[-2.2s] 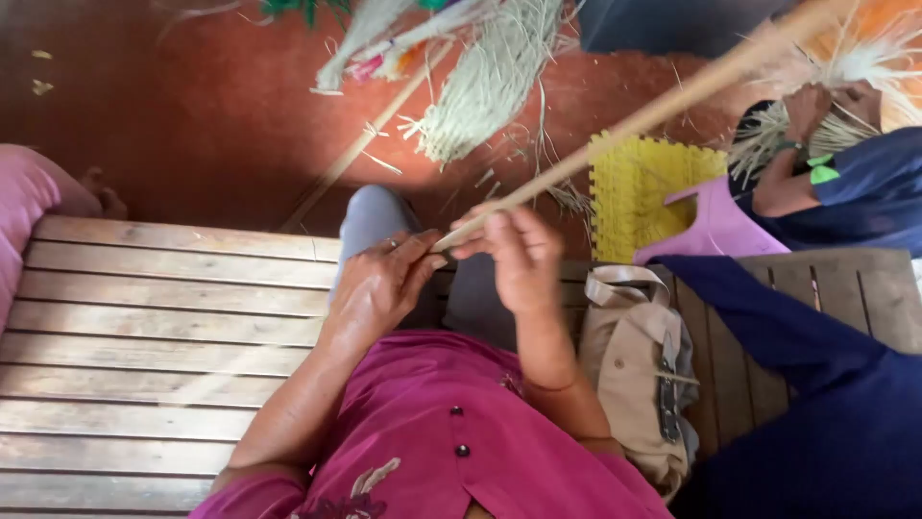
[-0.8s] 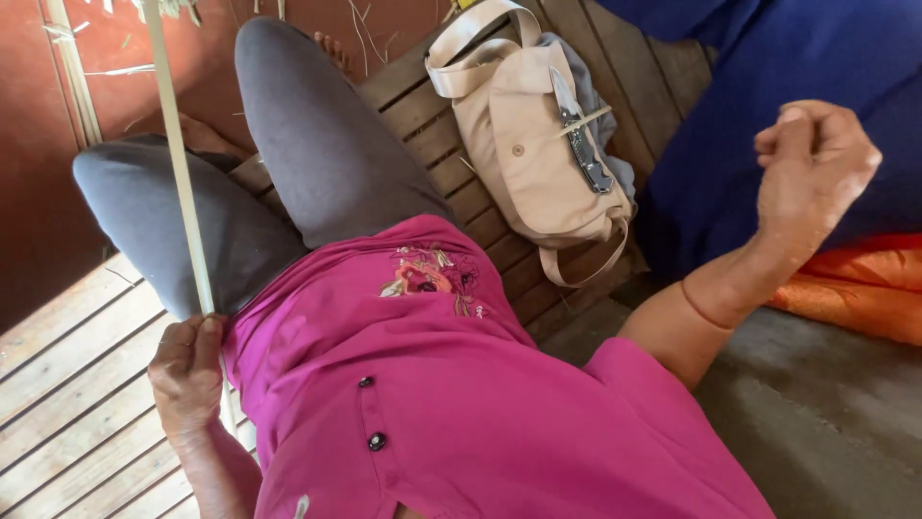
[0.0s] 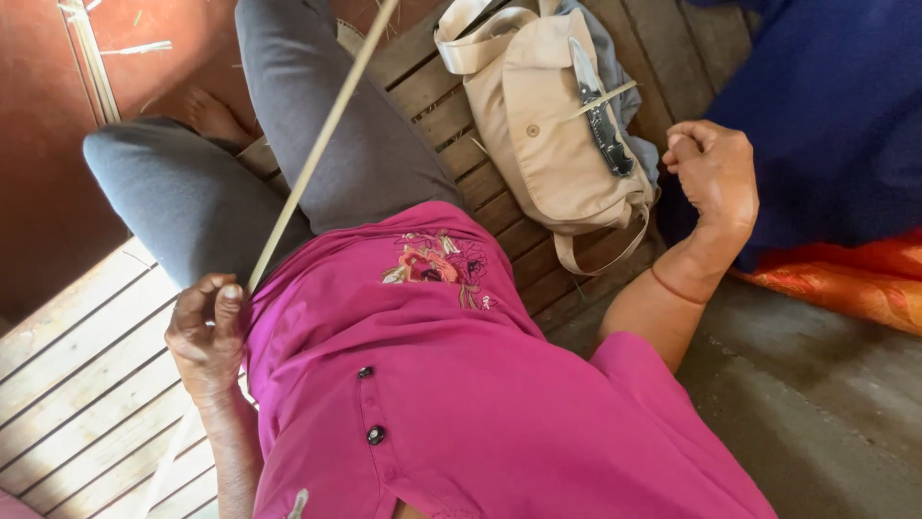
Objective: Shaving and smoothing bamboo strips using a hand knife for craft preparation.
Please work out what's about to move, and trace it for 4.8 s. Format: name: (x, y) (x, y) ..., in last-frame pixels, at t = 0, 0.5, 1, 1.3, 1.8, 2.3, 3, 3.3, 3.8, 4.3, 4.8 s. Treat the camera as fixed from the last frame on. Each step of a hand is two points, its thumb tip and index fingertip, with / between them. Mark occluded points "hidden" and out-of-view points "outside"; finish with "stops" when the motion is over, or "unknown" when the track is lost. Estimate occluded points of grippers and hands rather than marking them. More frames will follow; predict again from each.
long bamboo strip: (288, 213) (327, 230) (224, 232) (214, 265) (242, 289) (276, 336) (348, 228) (289, 403) (485, 234) (348, 389) (348, 391)
black-handled knife: (598, 112) (598, 112) (626, 121) (724, 164) (501, 126) (381, 127) (340, 256) (482, 185) (580, 194) (574, 175) (561, 196)
left hand: (233, 290)/(227, 282) (267, 287)/(261, 279) (217, 303)/(225, 293) (209, 325)/(207, 308) (247, 335)/(235, 324) (271, 387)/(265, 371) (318, 275)/(342, 218) (377, 278)/(407, 194) (461, 270)/(502, 189) (489, 229)/(543, 151) (492, 250)/(545, 166)
right hand: (678, 141)/(665, 138) (642, 123)/(640, 117) (644, 122)/(634, 119) (757, 129)/(738, 138) (586, 28)/(538, 54) (441, 55)/(432, 34) (362, 210)/(363, 185) (555, 102)/(537, 84) (537, 192)/(559, 128) (550, 167)/(568, 120) (530, 187)/(567, 133)

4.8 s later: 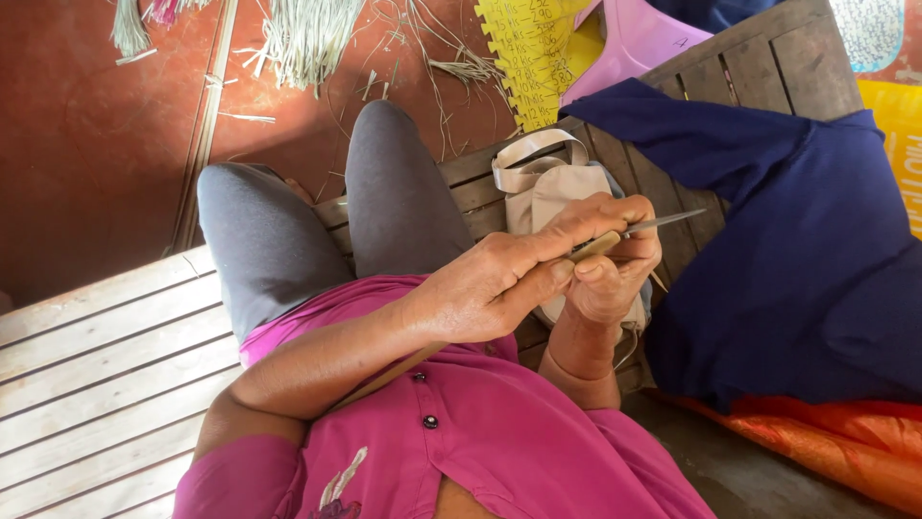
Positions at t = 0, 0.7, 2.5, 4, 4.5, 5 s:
long bamboo strip: (425, 355) (427, 357) (395, 224) (349, 210) (311, 217) (238, 231)
black-handled knife: (622, 232) (618, 244) (779, 163) hidden hidden (687, 185)
left hand: (563, 267)/(609, 220) (565, 272)/(610, 224) (368, 226)/(374, 220) (94, 242)/(15, 214) unknown
right hand: (579, 252)/(609, 223) (580, 257)/(593, 236) (793, 132)/(795, 136) unknown

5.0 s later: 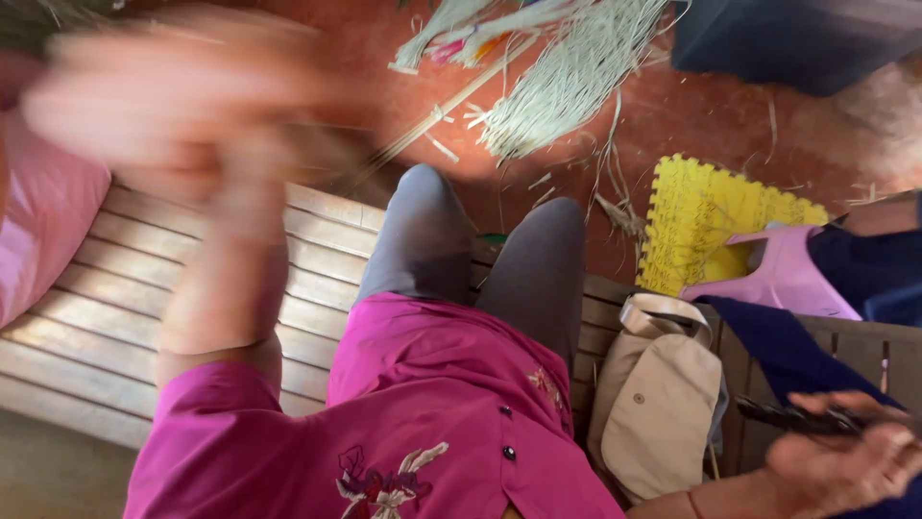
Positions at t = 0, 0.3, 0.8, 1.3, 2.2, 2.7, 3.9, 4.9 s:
long bamboo strip: (508, 227) (505, 206) (573, 270) (569, 280) (578, 285) (578, 288) (572, 291) (600, 375)
black-handled knife: (828, 422) (791, 356) (810, 378) (795, 402) (794, 411) (792, 416) (794, 416) outside
left hand: (240, 165)/(349, 114) (667, 258)/(694, 227) (713, 341)/(762, 321) (708, 354)/(759, 346) (716, 363)/(762, 358) (708, 367)/(752, 363) (702, 371)/(742, 367) (539, 368)/(565, 357)
right hand: (905, 425)/(856, 419) (805, 355)/(797, 344) (776, 372)/(790, 368) (757, 375)/(769, 388) (755, 382)/(768, 401) (749, 388)/(764, 405) (744, 383)/(772, 405) outside

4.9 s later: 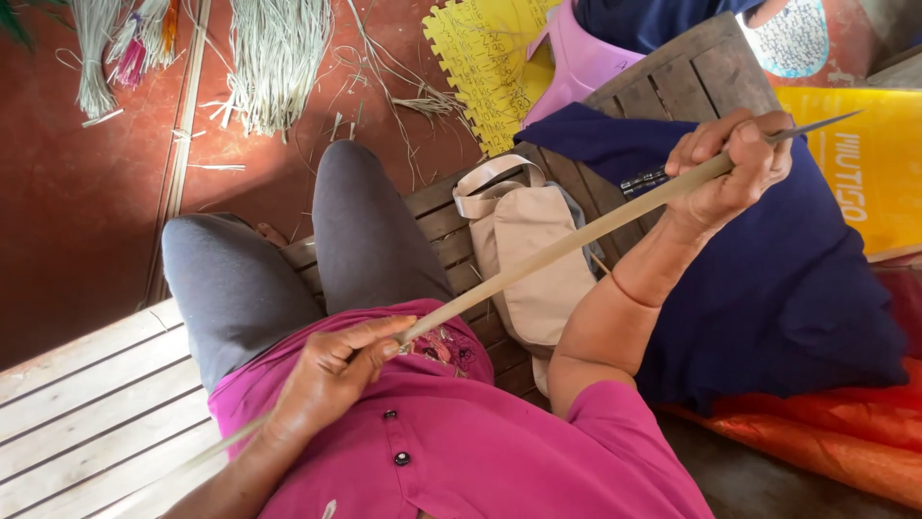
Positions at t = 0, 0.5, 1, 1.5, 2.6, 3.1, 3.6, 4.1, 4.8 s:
long bamboo strip: (439, 317) (435, 306) (442, 276) (435, 267) (445, 297) (424, 297) (406, 315) (396, 321) (388, 311)
black-handled knife: (735, 150) (636, 159) (559, 179) (475, 225) (527, 198) (486, 221) (423, 290) (438, 271) (392, 303)
left hand: (394, 349)/(410, 319) (399, 335)/(412, 310) (401, 322)/(407, 289) (400, 305)/(407, 276) (367, 370)/(385, 360) (357, 354)/(377, 344) (358, 354)/(374, 341) (324, 385)/(338, 379) (328, 352)/(341, 368)
right hand: (740, 131)/(735, 150) (655, 122)/(648, 145) (535, 163)/(543, 181) (442, 224)/(454, 232) (536, 212)/(535, 207) (471, 240)/(481, 227) (393, 325)/(411, 302) (432, 290)/(435, 279) (364, 341)/(386, 314)

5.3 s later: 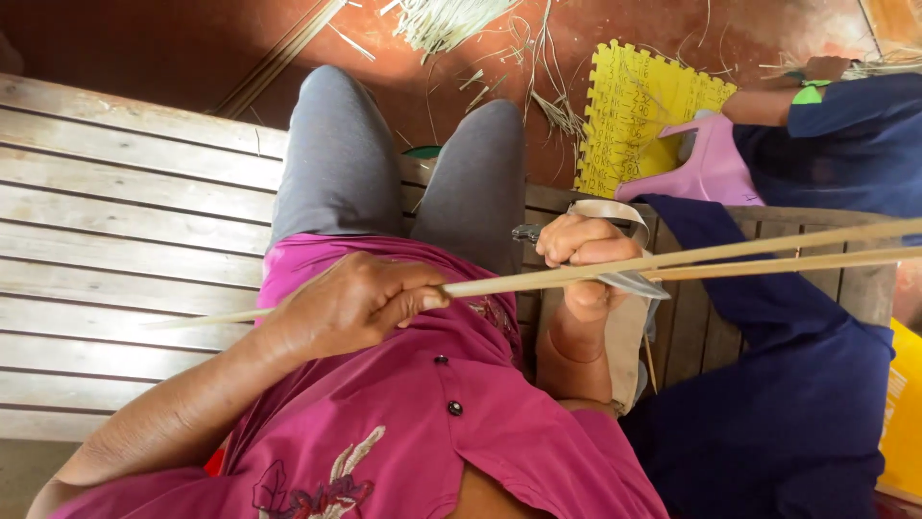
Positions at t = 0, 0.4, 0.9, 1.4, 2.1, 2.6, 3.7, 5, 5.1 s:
long bamboo strip: (576, 274) (572, 266) (567, 264) (571, 232) (557, 82) (460, 84) outside (530, 140) (515, 155)
black-handled knife: (594, 264) (561, 260) (571, 259) (502, 254) (514, 160) (444, 149) (619, 239) (620, 154) (668, 168)
left hand: (438, 292)/(453, 296) (461, 281)/(469, 295) (430, 291)/(429, 307) (456, 270)/(462, 295) (463, 190)/(475, 230) outside outside (376, 202)/(391, 205) (356, 176)/(373, 171)
right hand: (581, 300)/(576, 268) (501, 298)/(539, 264) (540, 288)/(550, 259) (456, 269)/(485, 258) (490, 161)/(498, 164) (478, 101)/(446, 148) (620, 213)/(626, 199) (618, 112)/(624, 111) (668, 123)/(687, 134)

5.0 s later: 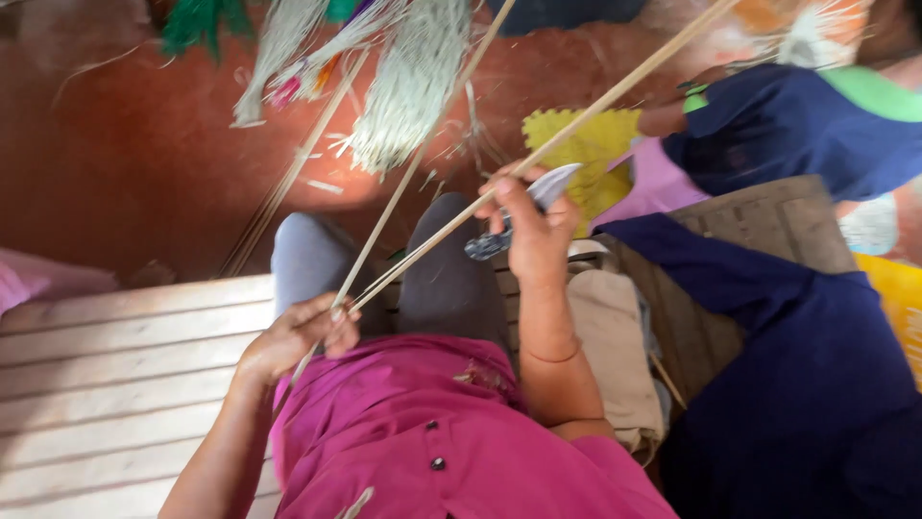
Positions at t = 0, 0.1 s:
black-handled knife: (521, 212) (565, 210)
left hand: (348, 314)/(363, 312) (327, 298)/(341, 289)
right hand: (505, 182)/(510, 180) (548, 177)/(566, 180)

